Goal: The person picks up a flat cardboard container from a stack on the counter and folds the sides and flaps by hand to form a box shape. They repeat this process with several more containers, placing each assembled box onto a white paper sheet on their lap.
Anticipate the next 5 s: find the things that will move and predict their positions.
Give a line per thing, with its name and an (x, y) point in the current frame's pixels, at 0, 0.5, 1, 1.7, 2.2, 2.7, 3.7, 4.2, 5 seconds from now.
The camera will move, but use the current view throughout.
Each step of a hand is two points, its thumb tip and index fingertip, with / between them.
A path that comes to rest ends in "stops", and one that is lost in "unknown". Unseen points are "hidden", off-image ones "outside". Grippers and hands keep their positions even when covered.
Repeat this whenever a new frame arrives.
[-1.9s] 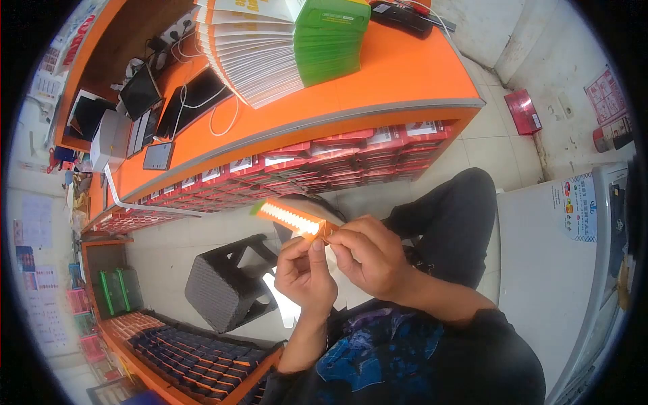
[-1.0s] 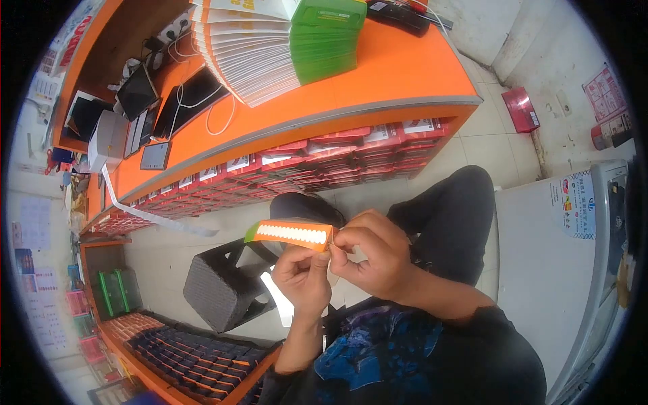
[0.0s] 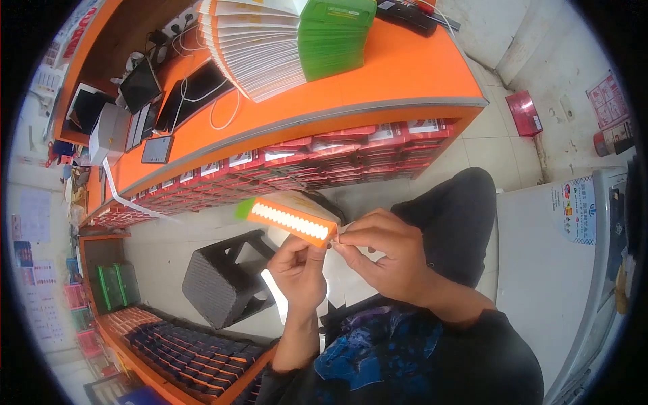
orange, green and yellow printed food carton: (293, 217) (296, 225) (300, 222) (311, 221) (316, 216) (315, 234) (288, 224) (287, 220) (363, 263)
left hand: (317, 243)/(316, 235) (326, 245)/(323, 233) (332, 248)/(327, 234) (329, 254)/(323, 244) (337, 254)/(333, 254) (287, 228)/(307, 213) (336, 239)/(335, 226) (335, 238)/(328, 226) (328, 252)/(323, 244)
right hand: (341, 250)/(341, 238) (343, 255)/(342, 243) (349, 257)/(348, 248) (341, 261)/(346, 248) (351, 248)/(357, 203) (348, 255)/(339, 251) (356, 233)/(356, 224) (349, 243)/(350, 233) (366, 248)/(378, 226)

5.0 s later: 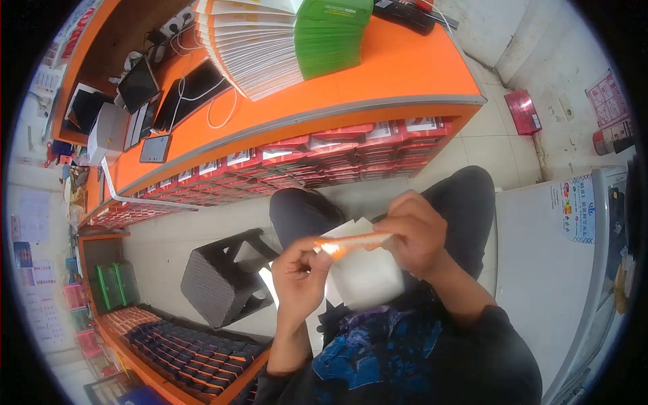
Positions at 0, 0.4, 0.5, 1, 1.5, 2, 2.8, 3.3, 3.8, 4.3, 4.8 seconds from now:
orange, green and yellow printed food carton: (359, 261) (368, 280) (371, 277) (354, 244) (370, 159) outside (272, 20) outside stops
orange, green and yellow printed food carton: hidden (301, 303) (301, 303) (301, 303) (301, 303) (301, 303) (301, 303) (324, 271) (333, 256) (291, 228) (300, 222)
left hand: (324, 250)/(320, 243) (332, 239)/(345, 243) (338, 238)/(350, 241) (330, 233)/(340, 238) (292, 221)/(249, 195) (298, 223)/(263, 203) (269, 71)/(250, 41) (368, 300)/(355, 262) (350, 283)/(345, 276) (302, 267)/(291, 264) (301, 261)/(288, 239)
right hand: (362, 246)/(375, 225) (357, 229)/(378, 245) (362, 222)/(381, 239) (369, 213)/(366, 224) (389, 191)/(370, 179) (285, 8)/outside (295, 25)/(287, 1) (387, 210)/(376, 191) (383, 270)/(381, 216) (374, 279)/(368, 231) (345, 260)/(339, 254)

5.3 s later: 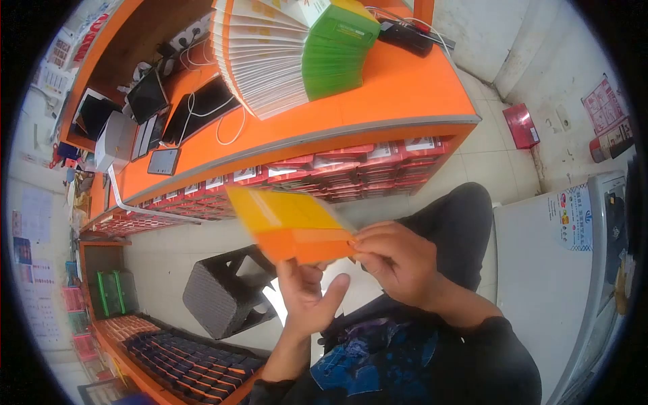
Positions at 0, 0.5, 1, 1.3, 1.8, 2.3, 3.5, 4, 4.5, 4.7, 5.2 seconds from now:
orange, green and yellow printed food carton: (299, 225) (303, 228) (303, 220) (296, 214) (295, 205) (303, 228) (312, 218) (306, 211) (297, 230) (283, 239) (309, 241)
left hand: (339, 273)/(312, 240) (335, 250)/(333, 237) (334, 245)/(332, 237) (332, 246)/(329, 234) (323, 251)/(314, 228) (292, 241)/(286, 241) (328, 244)/(316, 241) (327, 246)/(318, 240) (341, 259)/(333, 254) (356, 263)/(334, 238) (302, 235)/(317, 227)
right hand: (356, 263)/(358, 248) (357, 251)/(352, 238) (352, 244)/(351, 234) (350, 245)/(349, 234) (342, 256)/(349, 241) (343, 253)/(337, 243) (345, 249)/(346, 236) (343, 251)/(344, 240) (342, 253)/(349, 227) (352, 239)/(344, 220) (349, 266)/(343, 260)

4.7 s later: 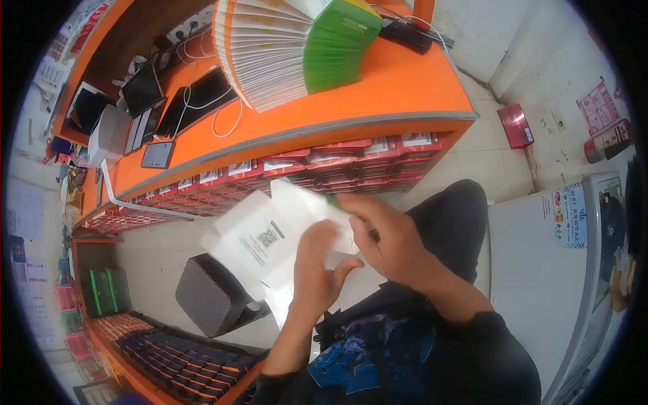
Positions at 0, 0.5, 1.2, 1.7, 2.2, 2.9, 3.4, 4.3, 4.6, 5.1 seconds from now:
orange, green and yellow printed food carton: (283, 231) (313, 232) (288, 228) (289, 230) (294, 232) (286, 258) (282, 240) (309, 228) (301, 200) (293, 231)
left hand: (354, 257)/(332, 231) (300, 228)/(316, 221) (330, 243)/(328, 229) (322, 248)/(316, 234) (271, 230)/(288, 214) (320, 247)/(315, 235) (324, 244)/(313, 232) (242, 244)/(247, 230) (265, 250)/(273, 246) (314, 252)/(310, 248)
right hand: (352, 232)/(345, 213) (348, 260)/(343, 253) (349, 240)/(348, 231) (340, 255)/(337, 239) (345, 259)/(350, 255) (341, 242)/(342, 233) (341, 247)/(343, 239) (348, 248)/(347, 206) (342, 251)/(339, 232) (334, 252)/(334, 241)

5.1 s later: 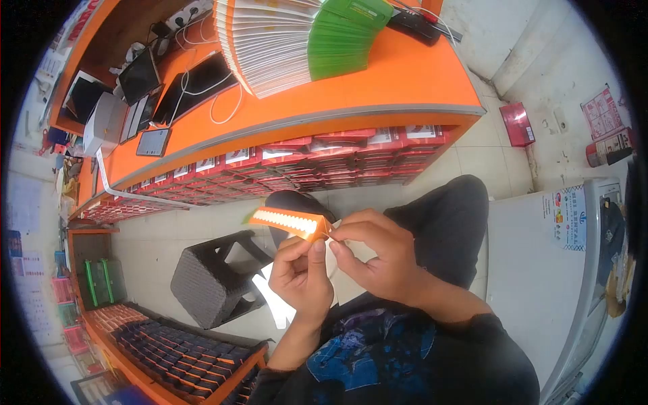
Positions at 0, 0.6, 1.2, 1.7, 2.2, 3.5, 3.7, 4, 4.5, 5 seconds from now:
orange, green and yellow printed food carton: (294, 223) (292, 217) (289, 225) (310, 224) (296, 235) (281, 222) (279, 218) (281, 219) (339, 224) (372, 286)
left hand: (315, 245)/(311, 240) (325, 244)/(320, 238) (346, 248)/(341, 240) (307, 233)/(320, 218) (325, 243)/(331, 227) (326, 241)/(328, 231) (327, 241)/(328, 231) (325, 242)/(323, 231) (307, 244)/(293, 220) (340, 245)/(346, 250)
right hand: (337, 245)/(337, 234) (335, 242)/(336, 234) (346, 232)/(340, 211) (348, 250)/(344, 242) (351, 239)/(353, 225) (345, 242)/(344, 234) (343, 242)/(344, 234) (339, 250)/(347, 233) (361, 252)/(366, 226) (352, 254)/(373, 254)

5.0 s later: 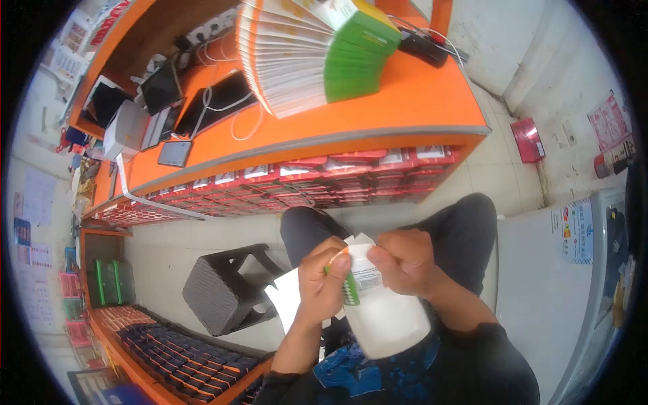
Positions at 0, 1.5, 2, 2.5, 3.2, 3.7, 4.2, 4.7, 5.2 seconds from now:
orange, green and yellow printed food carton: (377, 292) outside (302, 35) (313, 46) (325, 30) stops
orange, green and yellow printed food carton: (294, 299) (294, 299) (294, 299) (294, 299) (294, 299) (340, 276) (351, 261) (305, 248) (311, 229)
left hand: (350, 257)/(355, 262) (327, 245)/(308, 227) (325, 156)/(315, 126) (301, 79)/(294, 56) (370, 267)/(362, 217) (367, 309)/(354, 279) (336, 290)/(336, 291) (318, 279)/(307, 258) (344, 275)/(324, 248)
right hand: (360, 265)/(380, 266) (329, 14)/(348, 7) (314, 50)/(314, 25) (314, 51)/(320, 26) (379, 81)/(372, 45) (394, 252)/(394, 224) (382, 276)/(384, 228) (350, 292)/(350, 266) (357, 277)/(366, 264)

